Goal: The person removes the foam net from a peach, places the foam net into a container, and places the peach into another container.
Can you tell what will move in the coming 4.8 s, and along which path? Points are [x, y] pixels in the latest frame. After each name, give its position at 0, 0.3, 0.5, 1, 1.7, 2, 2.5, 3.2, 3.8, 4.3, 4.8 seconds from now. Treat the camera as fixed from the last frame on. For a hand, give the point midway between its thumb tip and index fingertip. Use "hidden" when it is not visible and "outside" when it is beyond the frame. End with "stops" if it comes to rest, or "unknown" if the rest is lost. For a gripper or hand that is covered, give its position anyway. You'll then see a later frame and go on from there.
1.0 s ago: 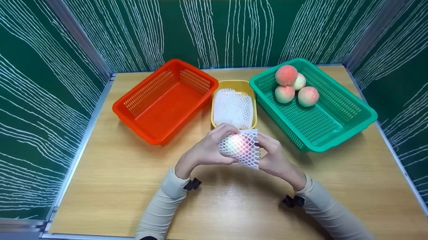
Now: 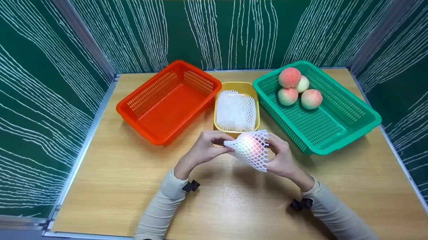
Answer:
white foam net: [250, 149] [251, 149] [251, 149] [246, 148] [241, 145] [240, 126] [238, 93] [244, 106] [243, 112] [243, 111] [246, 108]
pink and cream peach: [249, 147] [252, 147] [253, 147] [262, 151] [274, 152] [276, 153] [277, 153] [277, 152] [278, 151] [280, 150] [301, 132]
left hand: [243, 145] [242, 145] [241, 145] [236, 144] [232, 141] [233, 127] [235, 104] [253, 115] [262, 124] [261, 125] [262, 121]
right hand: [263, 149] [265, 150] [268, 151] [274, 152] [287, 154] [290, 154] [290, 155] [290, 154] [291, 153] [292, 151] [313, 132]

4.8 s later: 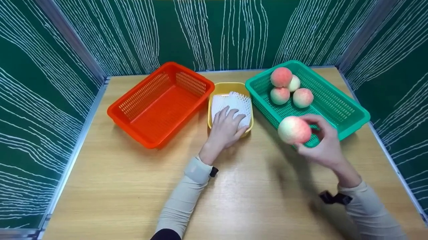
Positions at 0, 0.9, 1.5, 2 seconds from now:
pink and cream peach: [294, 131] [310, 84] [306, 77] [304, 78]
left hand: [255, 120] [249, 137] [250, 140] [249, 141]
right hand: [306, 130] [315, 79] [312, 71] [311, 72]

